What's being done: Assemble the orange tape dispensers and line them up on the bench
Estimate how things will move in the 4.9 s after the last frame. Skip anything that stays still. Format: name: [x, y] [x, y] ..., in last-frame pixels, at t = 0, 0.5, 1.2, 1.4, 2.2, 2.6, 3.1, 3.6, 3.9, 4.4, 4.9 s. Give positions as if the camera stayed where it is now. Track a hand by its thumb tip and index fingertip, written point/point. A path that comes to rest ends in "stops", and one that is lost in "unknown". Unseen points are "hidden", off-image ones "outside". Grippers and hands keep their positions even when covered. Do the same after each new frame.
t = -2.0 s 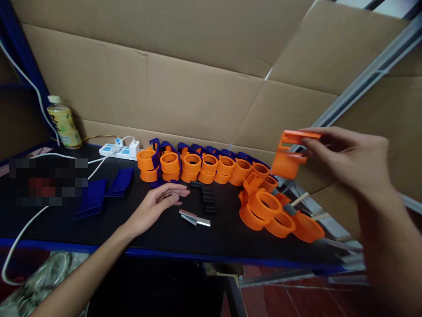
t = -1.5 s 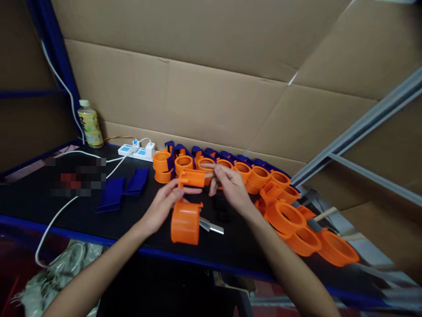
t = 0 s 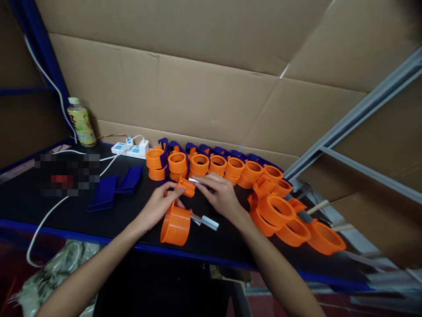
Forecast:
orange tape dispenser body: [177, 216] [180, 218] [176, 206] [177, 205] [179, 218] [169, 205] [159, 203] [173, 216] [172, 218] [170, 221] [169, 221]
metal cutter blade: [194, 181] [188, 180] [177, 171] [176, 171] [181, 179] [163, 168] [167, 172] [171, 176] [172, 177] [174, 179] [174, 180]
small black roller: hidden hidden [200, 183] [201, 173] [181, 184] [165, 172] [156, 170] [174, 180] [175, 182] stops
left hand: [185, 186]/[183, 189] [184, 187]/[184, 191] [174, 178]/[177, 179] [176, 179]/[175, 178] [185, 191]/[183, 184] [166, 174]/[170, 174] [153, 167]/[163, 168] [173, 177]/[175, 175] [174, 178]/[177, 178] [176, 181]/[177, 181] [175, 180]/[180, 184]
right hand: [197, 185]/[191, 177] [198, 182]/[187, 172] [203, 185]/[200, 181] [201, 179]/[202, 173] [192, 191]/[184, 187] [193, 190]/[183, 185] [183, 199]/[180, 198] [191, 184]/[191, 182] [187, 190]/[185, 174] [187, 197]/[183, 182] [189, 194]/[188, 178]

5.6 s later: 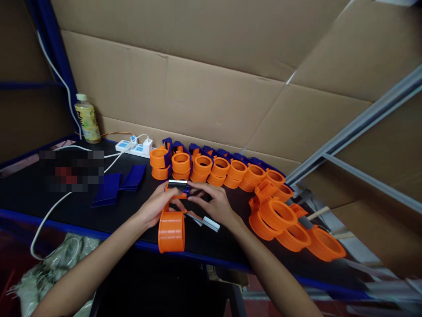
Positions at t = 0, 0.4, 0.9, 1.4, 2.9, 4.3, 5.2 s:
orange tape dispenser body: [171, 222] [176, 223] [192, 221] [187, 207] [136, 185] [171, 192] [173, 192]
metal cutter blade: [178, 181] [178, 180] [184, 176] hidden hidden hidden [162, 183]
small black roller: [178, 186] [178, 185] [186, 181] [175, 176] hidden hidden hidden
small blue end cap: [187, 189] [188, 189] [197, 186] [183, 178] [108, 151] [153, 165] [162, 200]
blue plastic cover plate: [134, 176] [134, 176] [134, 176] [134, 176] hidden [178, 176] [184, 198]
left hand: [184, 192]/[184, 186] [185, 190]/[183, 184] [181, 186]/[190, 178] [180, 187]/[177, 171] [105, 148]/[138, 147] [157, 162]/[161, 160] [174, 208]/[172, 173]
right hand: [190, 199]/[188, 182] [192, 198]/[189, 182] [196, 193]/[194, 178] [195, 202]/[190, 179] [141, 166]/[140, 161] [186, 180]/[181, 177] [185, 185]/[187, 182]

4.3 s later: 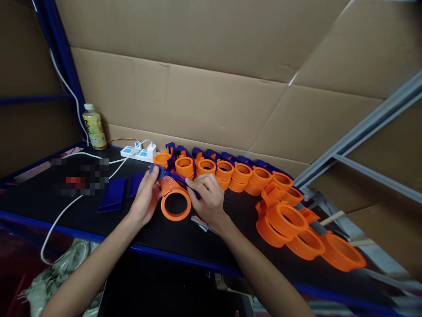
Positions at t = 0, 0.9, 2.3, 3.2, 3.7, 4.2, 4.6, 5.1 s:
orange tape dispenser body: [174, 197] [176, 197] [316, 184] [299, 186] stops
orange tape dispenser body: [341, 252] [341, 252] [341, 252] [341, 252] [341, 252] [293, 217] [176, 209] [166, 207]
small blue end cap: [156, 171] [165, 206] hidden hidden hidden hidden hidden hidden
blue plastic cover plate: [181, 181] [187, 204] [300, 168] hidden hidden hidden hidden hidden
left hand: [160, 168]/[164, 165] [178, 214]/[175, 178] [185, 188]/[194, 190] [188, 193]/[196, 197] [189, 194]/[196, 198] [193, 208]/[206, 198] [178, 181]/[186, 177] [173, 177]/[179, 179]
right hand: [189, 185]/[183, 182] [187, 191]/[190, 187] [320, 176]/[328, 174] [308, 185]/[320, 192] [315, 190]/[325, 199] [298, 182]/[293, 176] [202, 189]/[199, 177] [201, 221]/[198, 220]

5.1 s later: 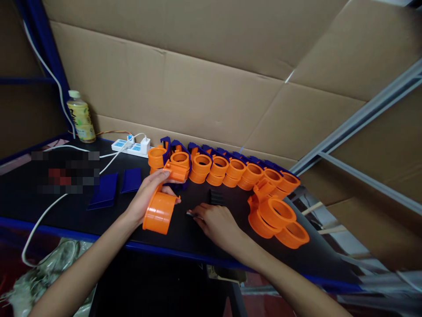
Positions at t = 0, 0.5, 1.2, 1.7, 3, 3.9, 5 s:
orange tape dispenser body: [162, 203] [165, 207] [168, 216] [167, 205] [164, 208] [177, 215] [164, 209]
metal cutter blade: hidden [191, 213] [193, 183] [179, 170] [178, 172] [182, 175] [166, 168]
small black roller: [216, 195] hidden hidden hidden [215, 192] [189, 181] [169, 172]
left hand: [170, 172]/[175, 175] [176, 176]/[177, 179] [183, 186]/[184, 188] [174, 176]/[174, 177] [174, 177]/[173, 177] [182, 183]/[179, 179] [170, 173]/[173, 175]
right hand: [197, 216]/[193, 214] [197, 216]/[199, 215] [194, 185]/[194, 184] [192, 169]/[186, 173] [223, 192]/[215, 187] [195, 185]/[191, 175] [213, 175]/[209, 173]

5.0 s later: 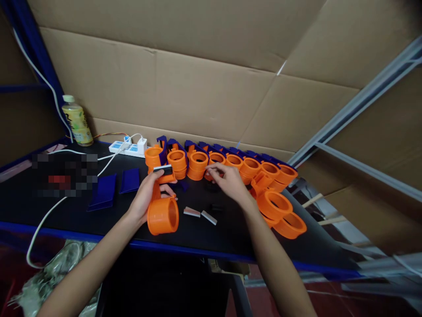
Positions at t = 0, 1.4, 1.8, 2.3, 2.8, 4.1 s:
orange tape dispenser body: [162, 207] [159, 211] [160, 212] [171, 215] [169, 219] [183, 218]
metal cutter blade: [162, 166] [168, 171] [169, 172] [170, 175] [173, 177] [178, 173]
small black roller: [166, 171] [171, 176] [172, 176] [174, 179] [177, 183] [180, 178]
left hand: [166, 172]/[169, 173] [170, 175]/[173, 177] [171, 176]/[172, 175] [173, 179]/[174, 178] [176, 182]/[177, 183] [171, 176]/[179, 173]
right hand: [209, 171]/[206, 170] [190, 193]/[186, 187] [191, 184]/[191, 183] [183, 189]/[186, 185] [184, 192]/[183, 177] [192, 187]/[187, 174]

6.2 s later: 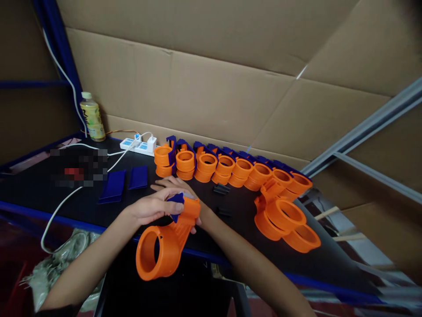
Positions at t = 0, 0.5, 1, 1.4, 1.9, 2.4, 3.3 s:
orange tape dispenser body: [167, 241] [170, 237] [172, 233] [176, 187] [181, 174] [178, 175] [175, 174]
small blue end cap: [177, 203] [174, 199] [172, 195] [142, 168] [155, 171] [155, 175] [156, 175]
blue plastic cover plate: [139, 178] [139, 178] [140, 182] [192, 141] [185, 159] [181, 161] [178, 161]

